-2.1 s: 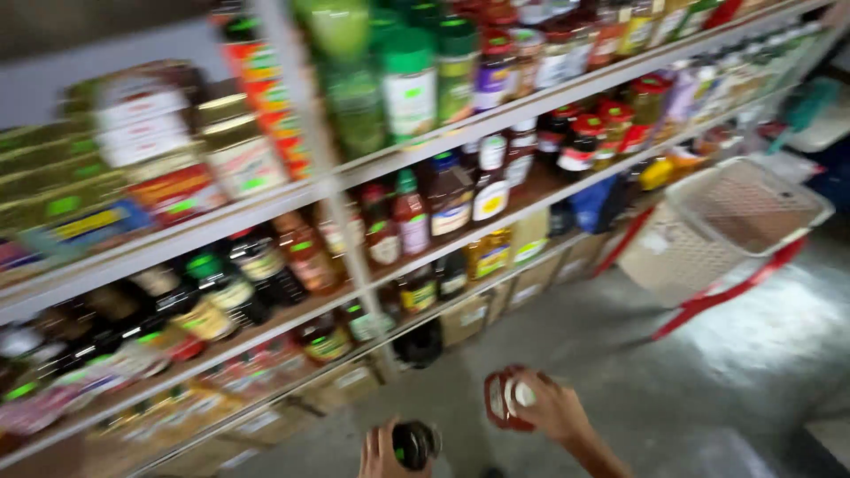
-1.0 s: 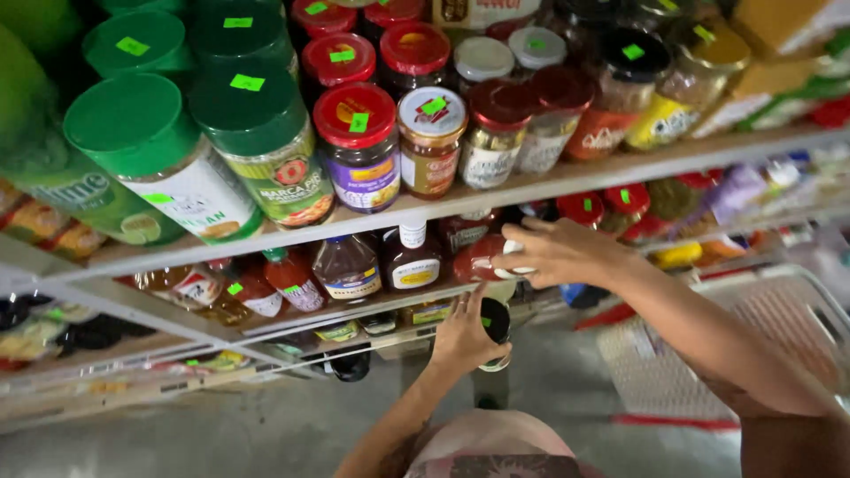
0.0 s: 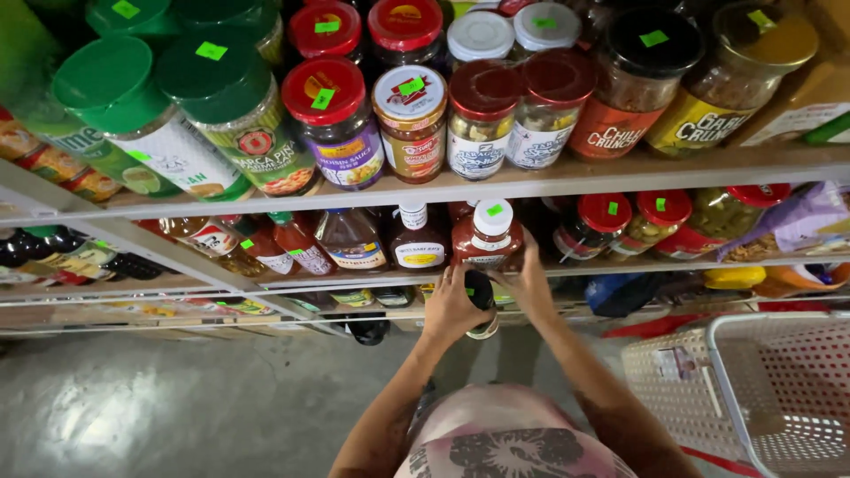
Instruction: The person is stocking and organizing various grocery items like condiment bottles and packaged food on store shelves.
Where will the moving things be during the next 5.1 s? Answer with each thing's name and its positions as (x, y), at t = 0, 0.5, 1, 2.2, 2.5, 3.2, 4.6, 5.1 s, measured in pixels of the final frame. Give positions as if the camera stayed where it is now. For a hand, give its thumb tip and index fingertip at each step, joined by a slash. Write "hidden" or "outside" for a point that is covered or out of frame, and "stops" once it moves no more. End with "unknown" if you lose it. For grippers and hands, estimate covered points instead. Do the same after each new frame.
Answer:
ketchup bottle with white cap: (486, 236) (485, 235) (481, 235) (477, 220) (477, 220) (477, 220) (499, 234) (501, 236)
dark jar with black lid: (479, 303) (479, 300) (480, 301) (568, 232) (559, 231) (548, 235) (527, 234) (530, 235)
left hand: (491, 311)/(467, 262) (488, 309)/(467, 263) (492, 312)/(472, 264) (566, 261)/(597, 193) (549, 256)/(584, 194) (570, 244)/(555, 176) (494, 236)/(515, 189) (484, 243)/(483, 214)
right hand: (485, 272)/(520, 224) (487, 262)/(519, 228) (483, 259)/(517, 225) (543, 261)/(600, 201) (541, 251)/(584, 206) (527, 262)/(566, 242) (535, 245)/(528, 185) (528, 255)/(529, 185)

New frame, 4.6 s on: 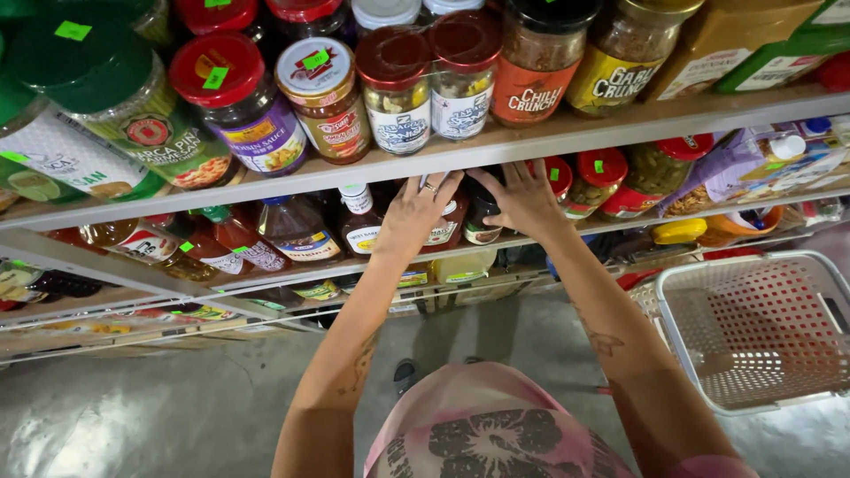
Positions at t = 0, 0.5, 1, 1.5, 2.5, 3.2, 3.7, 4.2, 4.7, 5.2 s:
ketchup bottle with white cap: (444, 220) (443, 219) (429, 210) (429, 213) (417, 209) stops
dark jar with black lid: (481, 216) (482, 217) (487, 204) (487, 204) (482, 195) (487, 204) (472, 205) stops
left hand: (444, 222)/(458, 172) (434, 230)/(428, 201) (422, 243)/(405, 249) (423, 243)/(409, 250) (486, 243)/(490, 223) (493, 204)/(489, 170) unknown
right hand: (487, 227)/(474, 168) (480, 238)/(473, 168) (442, 249)/(453, 239) (448, 250)/(455, 235) (492, 219)/(494, 149) (525, 201)/(531, 161) (494, 182)/(493, 157) (493, 221)/(490, 195) (481, 213)/(451, 160) (477, 204)/(460, 149)

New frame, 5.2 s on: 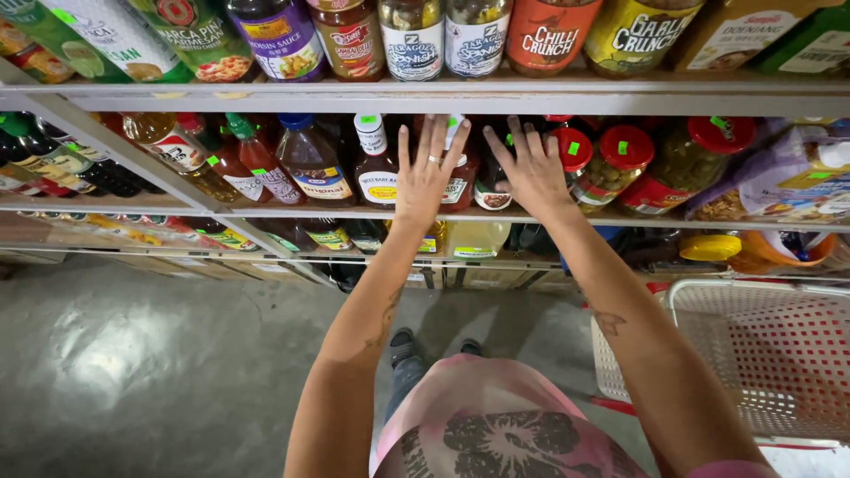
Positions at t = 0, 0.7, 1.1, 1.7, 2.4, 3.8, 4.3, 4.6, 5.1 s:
white plastic basket of packaged food: hidden hidden hidden hidden outside outside outside outside (179, 416)
white noodle pack with red dragons: hidden hidden hidden hidden outside outside outside outside (265, 459)
yellow Kohaku bag: hidden hidden hidden hidden hidden outside outside outside (88, 429)
yellow Kohaku bag: hidden hidden hidden hidden hidden outside outside outside (84, 413)
left hand: (442, 159)/(468, 122) (502, 173)/(515, 145) (499, 176)/(515, 148) (521, 279)/(547, 246) outside/(384, 468) outside unknown
right hand: (501, 187)/(492, 128) (532, 203)/(557, 136) (531, 206)/(556, 141) (534, 313)/(533, 278) outside/(545, 471) (242, 411)/(236, 403) (320, 401)/(318, 389) (320, 386)/(318, 378) (268, 421)/(288, 399)

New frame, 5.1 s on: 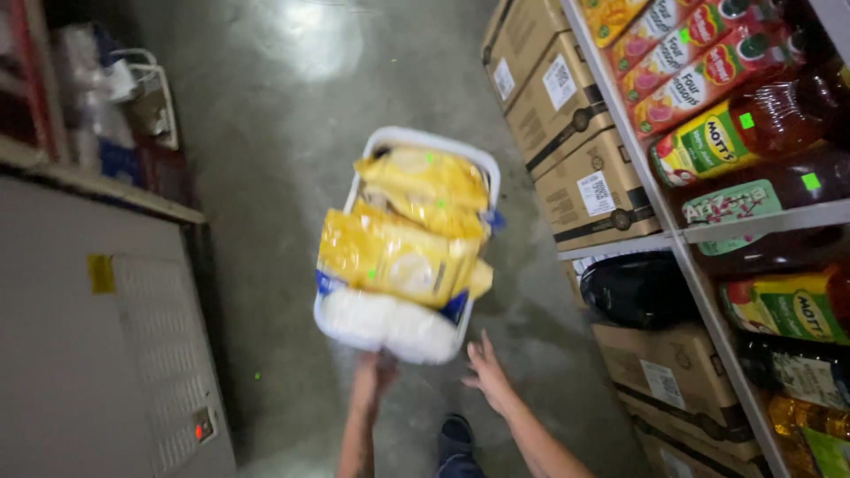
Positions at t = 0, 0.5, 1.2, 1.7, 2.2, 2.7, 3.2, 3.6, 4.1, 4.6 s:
white plastic basket of packaged food: (409, 246) (444, 197) (410, 182) (398, 180) (423, 202) (431, 268) stops
white noodle pack with red dragons: (389, 325) (436, 280) (454, 257) (450, 256) (484, 281) (527, 313) (493, 295) (481, 302) (496, 409) outside
yellow Kohaku bag: (405, 222) (430, 175) (393, 178) (386, 185) (415, 212) (426, 245) stops
yellow Kohaku bag: (428, 210) (461, 165) (414, 141) (401, 142) (429, 166) (436, 204) stops
left hand: (365, 353)/(373, 356) (392, 300)/(360, 291) (418, 292)/(401, 287) (420, 284)/(405, 289) (437, 314)/(426, 320) (482, 368)/(480, 323) (453, 328)/(459, 313) (424, 316)/(433, 301) (422, 416)/(435, 399) (333, 359)/(386, 376)
right hand: (471, 347)/(484, 332) (492, 276)/(513, 259) (509, 199)/(494, 216) (496, 192)/(491, 187) (545, 237)/(560, 231) (500, 315)/(533, 315) (490, 319)/(495, 320) (447, 292)/(502, 315) (468, 442)/(524, 442) outside

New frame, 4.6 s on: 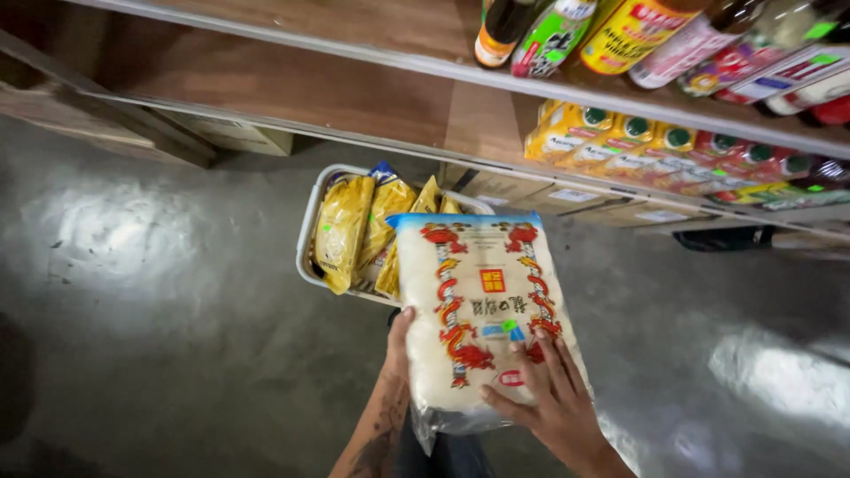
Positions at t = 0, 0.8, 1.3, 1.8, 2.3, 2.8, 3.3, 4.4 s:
white plastic basket of packaged food: (385, 239) (385, 239) (385, 239) (385, 239) (385, 239) (385, 239) (385, 239) (293, 264)
white noodle pack with red dragons: (486, 316) (304, 279) (314, 368) (192, 203) (146, 56) (179, 76) (128, 58) (128, 58)
yellow Kohaku bag: (420, 206) (420, 206) (420, 206) (420, 206) (420, 206) (420, 206) (420, 206) (301, 264)
yellow Kohaku bag: (385, 212) (385, 212) (385, 212) (385, 212) (385, 212) (385, 212) (385, 212) (283, 243)
left hand: (406, 307)/(443, 300) (265, 352)/(297, 320) (249, 313)/(274, 316) (152, 233)/(185, 224) (133, 51)/(109, 35) (160, 87)/(156, 65) (206, 162)/(203, 139) (200, 278)/(190, 273)
right hand: (509, 395)/(481, 382) (404, 351)/(393, 324) unknown

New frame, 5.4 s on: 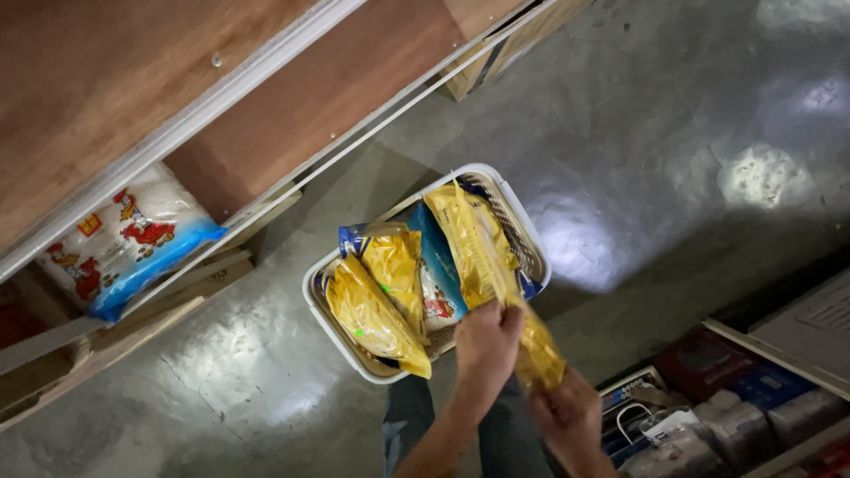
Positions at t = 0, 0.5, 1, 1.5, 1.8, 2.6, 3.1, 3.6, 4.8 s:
white noodle pack with red dragons: (438, 281) (438, 281) (433, 279) (404, 297) (455, 304) (414, 302) (269, 364) (104, 296) (72, 295)
yellow Kohaku bag: (515, 316) (493, 237) stops
yellow Kohaku bag: (393, 270) (378, 253) (376, 261) hidden hidden hidden hidden (293, 363) (338, 286)
left hand: (518, 304)/(509, 325) (430, 216)/(416, 191) (410, 220)/(412, 219) (432, 287)/(425, 285) (395, 269)/(396, 256) (373, 403)/(346, 339) (242, 443)/(210, 392) (35, 305)/(25, 305) (388, 319)/(389, 290)
right hand: (537, 390)/(543, 392) (486, 313)/(495, 319) (438, 279)/(443, 257) (424, 312)/(448, 261) (476, 313)/(507, 275) (587, 310)/(565, 280) (371, 376)/(373, 308) (132, 268)/(140, 225) (409, 291)/(424, 265)

